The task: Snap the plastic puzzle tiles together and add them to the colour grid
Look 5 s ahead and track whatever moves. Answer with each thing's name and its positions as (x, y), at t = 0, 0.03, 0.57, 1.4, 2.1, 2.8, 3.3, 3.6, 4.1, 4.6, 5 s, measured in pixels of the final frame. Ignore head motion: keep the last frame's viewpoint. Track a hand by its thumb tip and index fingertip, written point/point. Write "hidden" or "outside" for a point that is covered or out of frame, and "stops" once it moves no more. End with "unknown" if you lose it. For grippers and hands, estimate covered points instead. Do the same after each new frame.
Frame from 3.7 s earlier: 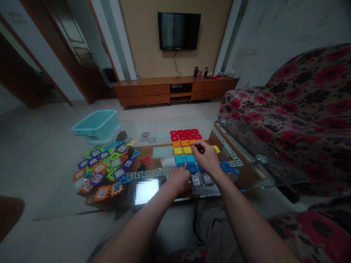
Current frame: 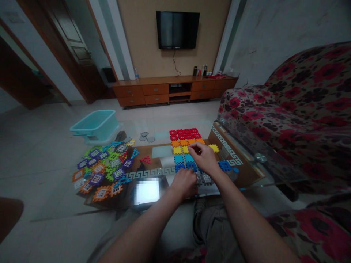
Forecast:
grey square puzzle tile: (121, 148) (121, 148) (121, 148) (121, 148) (120, 149) (121, 149) (120, 145) (132, 143) (160, 152) (160, 160) (161, 165)
left hand: (196, 188)/(193, 181) (196, 188)/(193, 181) (196, 189)/(193, 181) (155, 162)/(151, 164) (132, 156)/(128, 151) (132, 155)/(127, 150) (132, 155)/(127, 145) (142, 159)/(140, 145) (162, 176)/(169, 158) (162, 164)/(159, 154) (162, 162)/(161, 163)
right hand: (190, 148)/(189, 150) (190, 148)/(189, 150) (190, 149)/(188, 150) (182, 160)/(181, 161) (175, 162)/(175, 163) (175, 162)/(174, 163) (173, 163)/(172, 164) (169, 159)/(169, 160) (169, 151)/(168, 152) (166, 159)/(166, 156) (164, 162)/(164, 160)

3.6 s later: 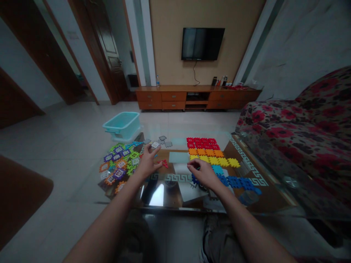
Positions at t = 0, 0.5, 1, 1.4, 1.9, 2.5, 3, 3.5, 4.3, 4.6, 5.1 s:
grey square puzzle tile: (155, 145) (184, 157) (183, 166) (183, 170) (184, 169) (184, 167) (184, 167) (186, 163) (189, 160) (185, 163) (185, 163)
small white patterned tile: hidden hidden hidden hidden hidden hidden (145, 156) (167, 162) (176, 162) (179, 162) (180, 164)
left hand: (162, 162)/(161, 147) (182, 181)/(191, 165) (183, 170)/(181, 159) (183, 168)/(181, 169) (164, 161)/(162, 159) (139, 161)/(133, 158) (149, 159)/(144, 152) (177, 162)/(170, 161) (178, 165)/(177, 163) (181, 167)/(180, 163) (184, 171)/(181, 154)
right hand: (189, 166)/(188, 166) (190, 158)/(189, 158) (187, 165)/(186, 162) (184, 168)/(184, 166) (186, 168)/(185, 168) (187, 168)/(186, 168) (187, 167)/(186, 168) (189, 164)/(189, 162) (191, 161)/(192, 160) (187, 163)/(188, 160) (186, 163)/(189, 161)

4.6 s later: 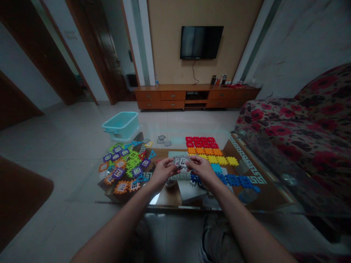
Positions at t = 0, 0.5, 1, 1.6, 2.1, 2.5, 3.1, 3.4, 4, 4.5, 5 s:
grey square puzzle tile: (184, 161) (184, 162) (182, 163) (182, 163) (182, 164) (182, 164) (182, 165) (182, 164) (181, 167) stops
left hand: (180, 166)/(179, 162) (182, 170)/(179, 153) (183, 172)/(182, 155) (184, 174)/(182, 156) (183, 174)/(181, 158) (183, 174)/(181, 157) (183, 174)/(182, 158) (183, 174)/(182, 157) (181, 174)/(184, 161) (181, 175)/(186, 163) (182, 175)/(186, 162)
right hand: (185, 162)/(187, 159) (184, 162)/(187, 160) (184, 163)/(186, 160) (184, 163)/(184, 161) (184, 162)/(185, 160) (184, 162)/(185, 161) (183, 162)/(185, 161) (184, 162)/(186, 161) (180, 165)/(181, 162) (180, 168)/(179, 167) (181, 167)/(179, 166)

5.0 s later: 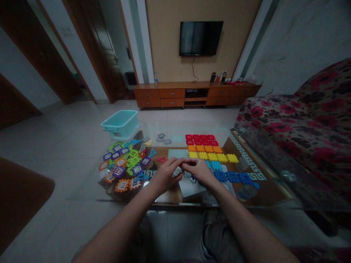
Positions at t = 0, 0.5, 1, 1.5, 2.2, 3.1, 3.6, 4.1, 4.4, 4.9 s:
grey square puzzle tile: (180, 167) (183, 165) (182, 165) (181, 167) (176, 154) (177, 156) (183, 169) (180, 173) stops
small white patterned tile: hidden (183, 165) (182, 165) (181, 167) (176, 154) (177, 156) (183, 169) (180, 173) stops
left hand: (182, 173)/(186, 160) (185, 175)/(183, 154) (184, 175)/(184, 158) (184, 176)/(184, 160) (179, 159)/(179, 154) (182, 163)/(180, 154) (173, 176)/(177, 163) (173, 179)/(176, 171) stops
right hand: (181, 165)/(179, 164) (184, 163)/(182, 164) (184, 164)/(181, 165) (184, 165)/(181, 167) (181, 165)/(181, 157) (182, 166)/(182, 161) (192, 174)/(190, 169) (188, 178)/(186, 172) stops

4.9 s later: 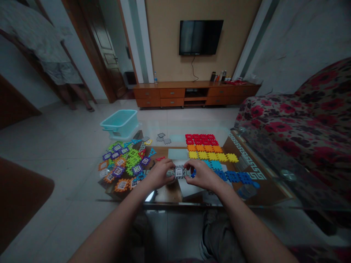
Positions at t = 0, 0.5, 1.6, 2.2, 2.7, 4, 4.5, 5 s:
grey square puzzle tile: (179, 172) (178, 172) (178, 173) (178, 172) (178, 171) (181, 172) (196, 185) (199, 187)
small white patterned tile: (179, 172) (178, 172) (178, 173) (178, 172) (178, 171) (181, 172) (196, 185) (199, 187)
left hand: (174, 177)/(175, 171) (174, 177)/(176, 171) (174, 177)/(176, 172) (175, 178)/(176, 172) (174, 176)/(175, 170) (176, 178)/(178, 172) (188, 190)/(189, 186) (193, 191)/(193, 186)
right hand: (187, 177)/(185, 170) (187, 177)/(185, 170) (185, 177)/(184, 170) (184, 177)/(184, 170) (184, 175)/(183, 168) (189, 173)/(189, 166) (199, 160)/(199, 157) (199, 161)/(199, 159)

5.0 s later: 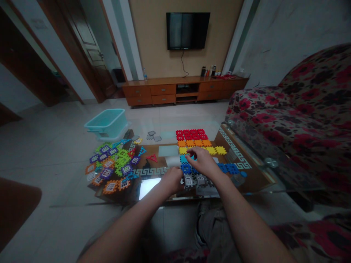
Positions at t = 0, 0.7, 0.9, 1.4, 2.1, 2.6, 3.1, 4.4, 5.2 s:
left hand: (182, 186)/(183, 181) (182, 184)/(184, 179) (183, 184)/(184, 180) (184, 184)/(184, 179) (184, 185)/(186, 178) (184, 184)/(186, 178) (184, 184)/(186, 178) (179, 179)/(180, 174) (179, 179)/(182, 176)

